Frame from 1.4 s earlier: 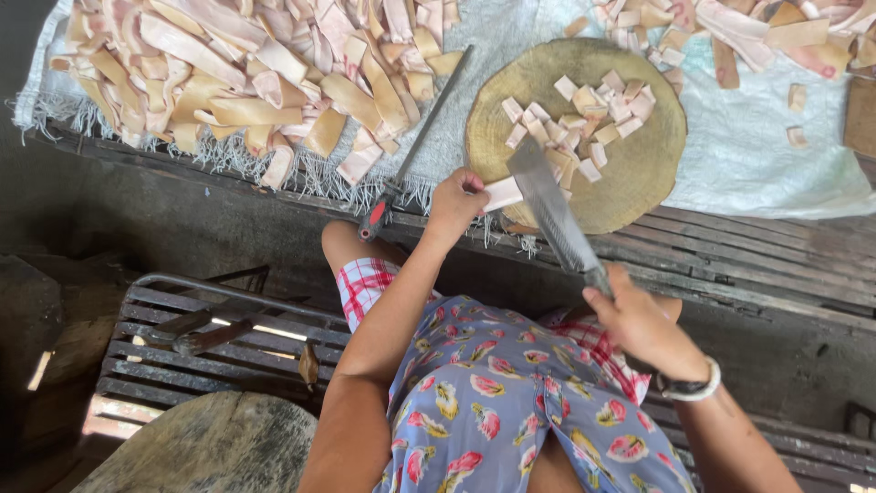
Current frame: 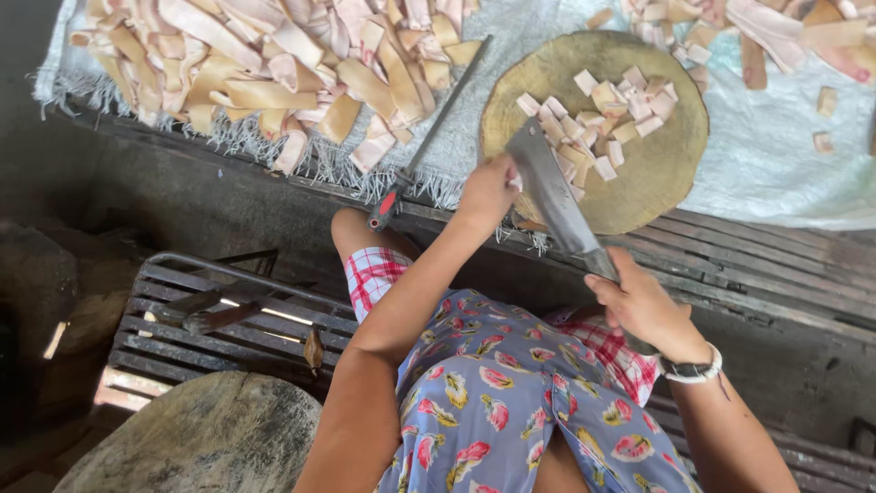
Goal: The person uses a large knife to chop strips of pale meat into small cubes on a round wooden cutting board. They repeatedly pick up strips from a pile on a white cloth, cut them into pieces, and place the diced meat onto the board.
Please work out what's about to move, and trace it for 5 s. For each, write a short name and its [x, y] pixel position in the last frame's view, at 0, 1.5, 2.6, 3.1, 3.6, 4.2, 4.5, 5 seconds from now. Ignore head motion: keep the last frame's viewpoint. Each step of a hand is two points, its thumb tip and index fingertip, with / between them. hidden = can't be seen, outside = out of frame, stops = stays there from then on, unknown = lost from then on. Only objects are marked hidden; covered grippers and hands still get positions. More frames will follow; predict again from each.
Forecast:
large steel cleaver: [556, 199] [591, 175] [564, 208] [561, 220] [546, 220] [592, 172] [565, 211] [565, 199]
long pale meat strip: hidden [522, 158] [493, 191] [495, 194] [492, 192] [519, 178] [514, 185] [508, 183]
left hand: [514, 187]/[509, 176] [493, 158]/[497, 160] [471, 195]/[471, 197] [479, 197]/[480, 200] [479, 198]/[481, 201] [507, 185]/[492, 176] [505, 187]/[494, 181] [495, 191]/[488, 179]
right hand: [588, 282]/[597, 258] [600, 259]/[606, 249] [591, 282]/[603, 270] [586, 291]/[609, 267] [571, 288]/[593, 270] [609, 276]/[631, 254] [590, 283]/[611, 264] [592, 279]/[608, 267]

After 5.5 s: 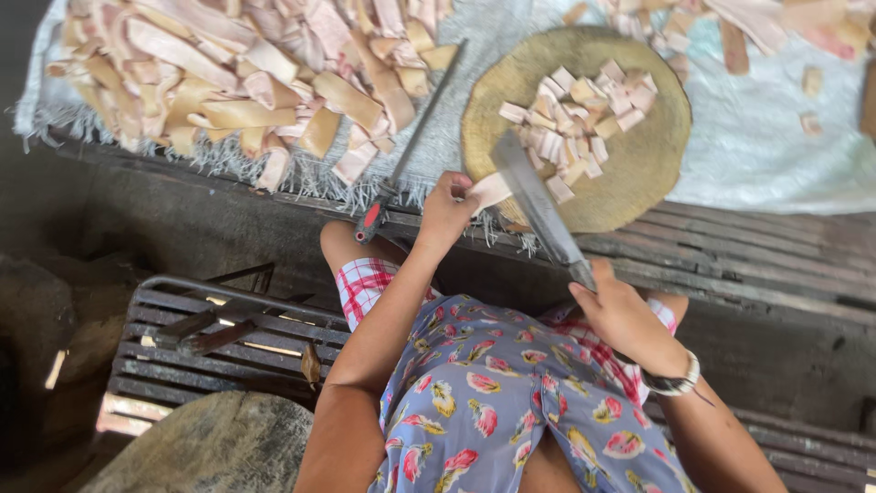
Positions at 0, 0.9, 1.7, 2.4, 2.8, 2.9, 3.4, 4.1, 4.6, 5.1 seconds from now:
large steel cleaver: [539, 207] [536, 180] [538, 208] [629, 81] [624, 51] [573, 86] [552, 166] [557, 174] [544, 199] [532, 189]
wide tan-skinned meat strip: [348, 100] [348, 100] [348, 100] [348, 100] [348, 100] [331, 101] [357, 90] [493, 164] [490, 166] [485, 166]
heap of diced meat: [579, 120] [579, 120] [579, 120] [651, 49] [641, 57] stops
left hand: [476, 197]/[466, 183] [467, 182]/[460, 173] [439, 174]/[434, 156] [443, 173]/[446, 158] [378, 129]/[363, 117] [357, 111]/[332, 111] [359, 87]/[359, 82] [470, 192]/[476, 162] [468, 195]/[470, 170] [467, 195]/[468, 174]
right hand: [572, 282]/[586, 261] [566, 280]/[585, 260] [590, 272]/[590, 245] [671, 141]/[690, 118] [627, 148]/[638, 137] [587, 179]/[591, 163] [566, 254]/[565, 231] [571, 269]/[588, 231] [571, 278]/[588, 243] [558, 281]/[573, 249]

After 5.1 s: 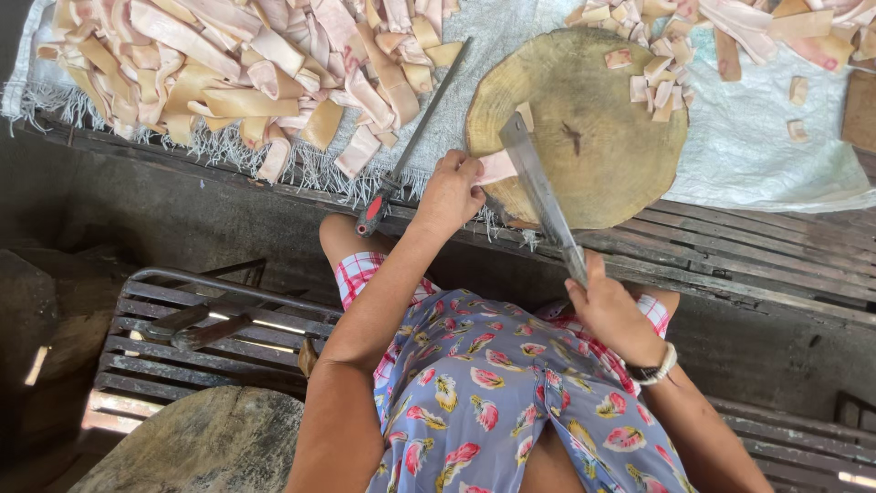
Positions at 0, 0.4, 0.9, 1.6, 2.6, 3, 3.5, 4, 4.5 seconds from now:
large steel cleaver: [541, 192] [567, 144] [570, 145] [541, 188] [571, 136] [529, 199] [551, 190] [551, 187] [544, 137]
wide tan-skinned meat strip: [494, 167] [499, 168] [499, 170] [502, 164] [499, 171] [491, 175] [486, 151] [486, 157] [493, 159]
left hand: [474, 195]/[476, 174] [484, 192]/[481, 172] [490, 189]/[482, 171] [499, 185]/[491, 147] [475, 181]/[462, 147] [497, 187]/[477, 164] [481, 170]/[476, 140] [489, 176]/[476, 147] [468, 174]/[455, 134]
right hand: [564, 283]/[579, 252] [580, 272]/[610, 236] [582, 272]/[608, 240] [576, 281]/[593, 250] [580, 271]/[607, 236] [563, 291]/[576, 261] [578, 289]/[593, 269] [577, 287]/[593, 261] [566, 265]/[588, 232]

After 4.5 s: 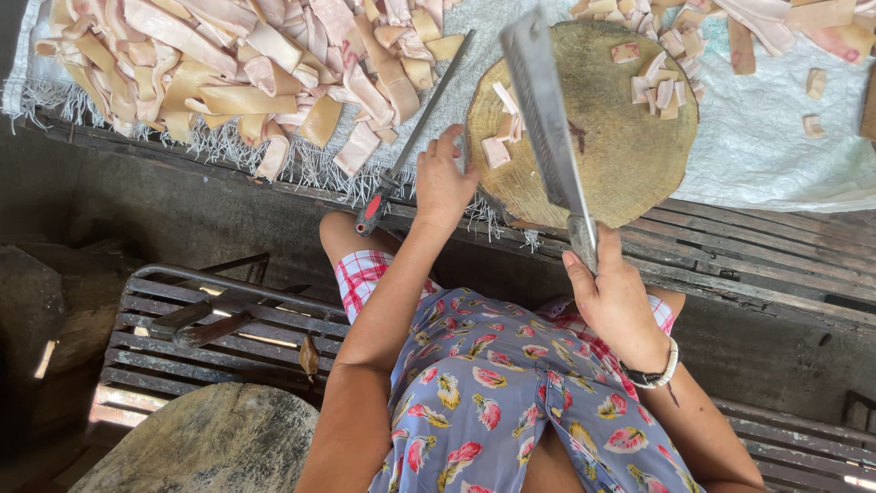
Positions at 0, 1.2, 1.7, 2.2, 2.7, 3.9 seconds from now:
large steel cleaver: [547, 130] [532, 196] [532, 194] [538, 207] [575, 161] [538, 156]
left hand: [470, 168]/[457, 127] [499, 178]/[489, 155] [496, 180]/[491, 160] [493, 181]/[492, 159] [479, 160]/[482, 141] [359, 69]/[368, 65]
right hand: [570, 261]/[593, 228] [561, 291]/[583, 269] [563, 290]/[583, 270] [568, 299]/[588, 280] [596, 272]/[610, 252] [574, 265]/[562, 235]

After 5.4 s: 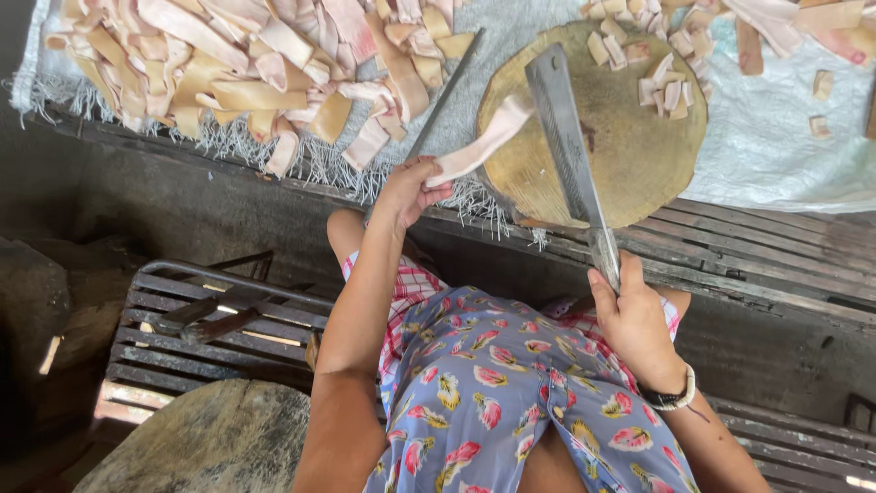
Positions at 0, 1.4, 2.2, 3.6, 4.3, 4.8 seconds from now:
large steel cleaver: [567, 151] [563, 201] [558, 177] [777, 114] [775, 104] [660, 143]
long pink meat strip: [479, 147] [482, 185] [489, 185] [490, 174] [495, 137] [485, 105]
left hand: [438, 168]/[443, 164] [441, 191]/[448, 186] [475, 193]/[466, 181] [470, 186]/[470, 185] [471, 148]/[465, 149] [468, 103]/[466, 104]
right hand: [595, 282]/[613, 260] [593, 307]/[610, 286] [588, 275]/[597, 276] [673, 215]/[697, 194] [659, 218]/[682, 192] [615, 249]/[631, 241]

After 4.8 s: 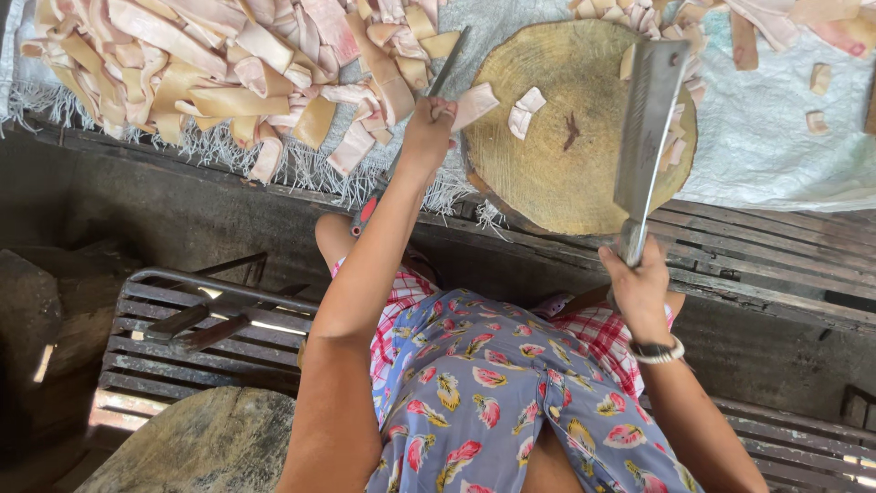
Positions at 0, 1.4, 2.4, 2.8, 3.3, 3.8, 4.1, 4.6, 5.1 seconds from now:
large steel cleaver: [647, 140] [586, 111] [549, 162] [525, 177] [550, 122] [541, 159] [534, 154] [573, 146] [559, 161]
long pink meat strip: [471, 105] [488, 145] [485, 150] [483, 152] [491, 152] [487, 149] [487, 147] hidden hidden
short pink meat strip: [350, 148] [350, 148] [350, 148] [350, 148] [350, 148] [350, 148] [350, 148] [351, 141] [491, 145]
left hand: [454, 104]/[452, 105] [472, 148]/[463, 139] [471, 157]/[465, 145] [481, 157]/[468, 145] [480, 146]/[463, 139] [488, 157]/[483, 142] [395, 133]/[380, 112] [362, 143]/[346, 139] [478, 139]/[480, 146]
right hand: [606, 248]/[621, 239] [597, 252]/[604, 226] [572, 248]/[577, 256] [556, 259]/[573, 252] [572, 252]/[581, 242] [572, 245]/[579, 253] [568, 254]/[570, 255] [590, 231]/[591, 236] [580, 251]/[579, 252]

